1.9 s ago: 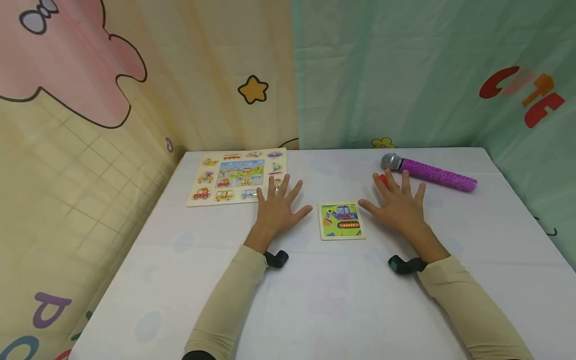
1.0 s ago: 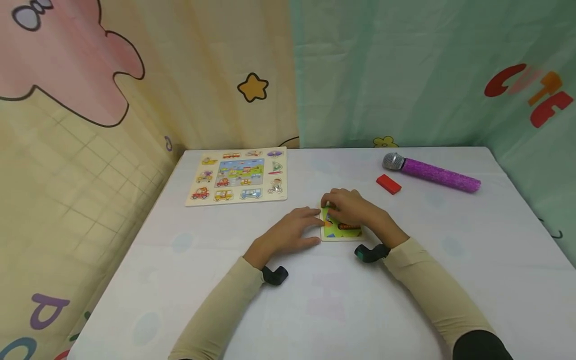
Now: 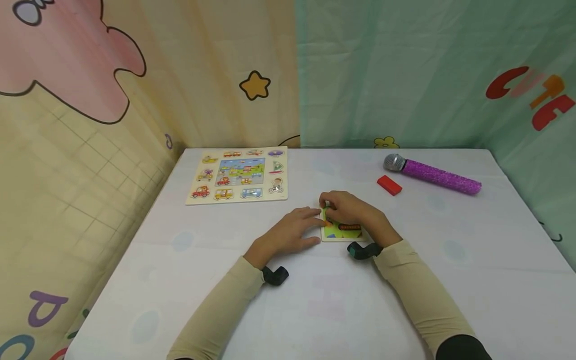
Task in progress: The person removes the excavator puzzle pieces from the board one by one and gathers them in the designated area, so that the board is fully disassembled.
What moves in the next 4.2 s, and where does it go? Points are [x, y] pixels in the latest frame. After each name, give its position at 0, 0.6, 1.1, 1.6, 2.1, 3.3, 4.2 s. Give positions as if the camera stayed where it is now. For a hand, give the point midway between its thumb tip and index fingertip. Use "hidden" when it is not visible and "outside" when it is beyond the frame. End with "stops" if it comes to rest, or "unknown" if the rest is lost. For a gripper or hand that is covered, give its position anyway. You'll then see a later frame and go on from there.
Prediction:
green corner puzzle piece with excavator arm: [327, 210] hidden hidden [328, 206] [329, 202] [388, 209] [386, 210]
right hand: [323, 211] [321, 209] [321, 212] [321, 210] [321, 206] [390, 208] [390, 210]

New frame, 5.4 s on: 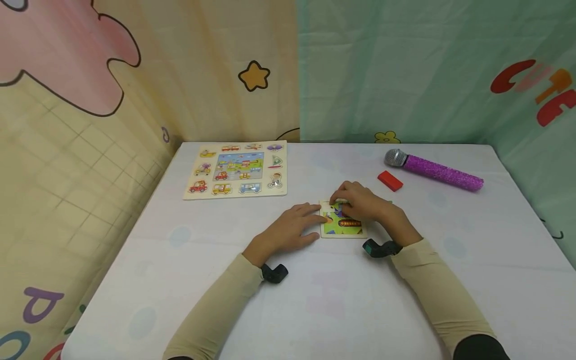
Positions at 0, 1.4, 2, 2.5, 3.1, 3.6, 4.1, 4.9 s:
green and blue edge puzzle piece: [338, 207] [339, 206] [341, 207] [341, 206] [351, 193] [410, 206] stops
right hand: [335, 207] [334, 209] [342, 205] [342, 204] [357, 192] [414, 204] stops

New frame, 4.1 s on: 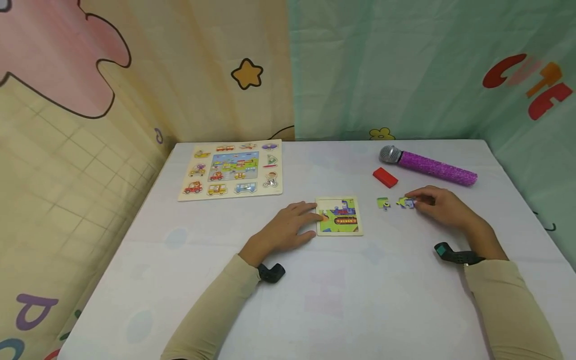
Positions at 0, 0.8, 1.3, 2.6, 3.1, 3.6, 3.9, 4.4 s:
right hand: [412, 201] [410, 201] [411, 201] [343, 205] [345, 207] [347, 204] [348, 202] [351, 200]

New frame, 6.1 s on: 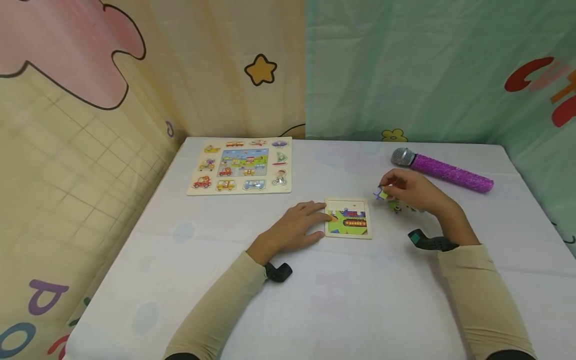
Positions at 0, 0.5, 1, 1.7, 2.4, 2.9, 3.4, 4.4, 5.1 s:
green corner puzzle piece with cab window: [381, 194] [440, 200] [439, 206] stops
right hand: [383, 189] [441, 196] [441, 201] [439, 202] [400, 194] [337, 217] stops

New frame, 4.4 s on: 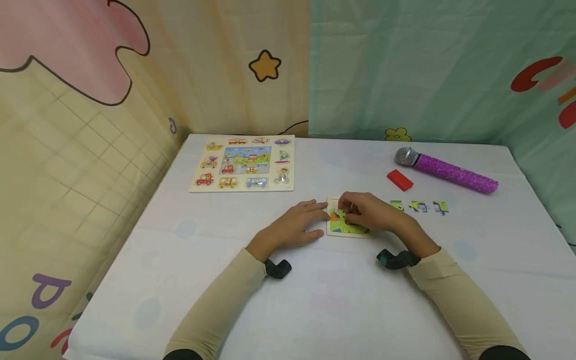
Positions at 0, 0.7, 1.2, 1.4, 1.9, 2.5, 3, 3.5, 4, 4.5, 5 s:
green puzzle piece with orange bucket: [337, 215] [337, 213] [338, 214] [345, 206] [393, 218] [400, 224] stops
right hand: [340, 216] [341, 212] [342, 213] [350, 204] [399, 218] [407, 226] [407, 224] [408, 224] [407, 219] [370, 209] [345, 221]

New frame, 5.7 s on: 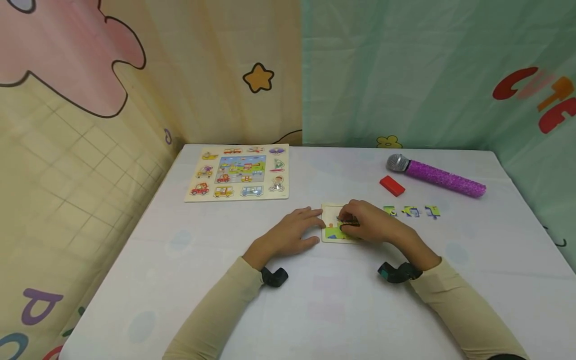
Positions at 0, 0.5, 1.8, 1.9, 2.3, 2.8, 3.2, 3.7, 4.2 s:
purple and red puzzle piece: [345, 221] [346, 220] [345, 217] [346, 217] [353, 212] [409, 221] [418, 229] stops
right hand: [340, 227] [345, 224] [345, 218] [345, 218] [354, 211] [412, 220] [421, 225] stops

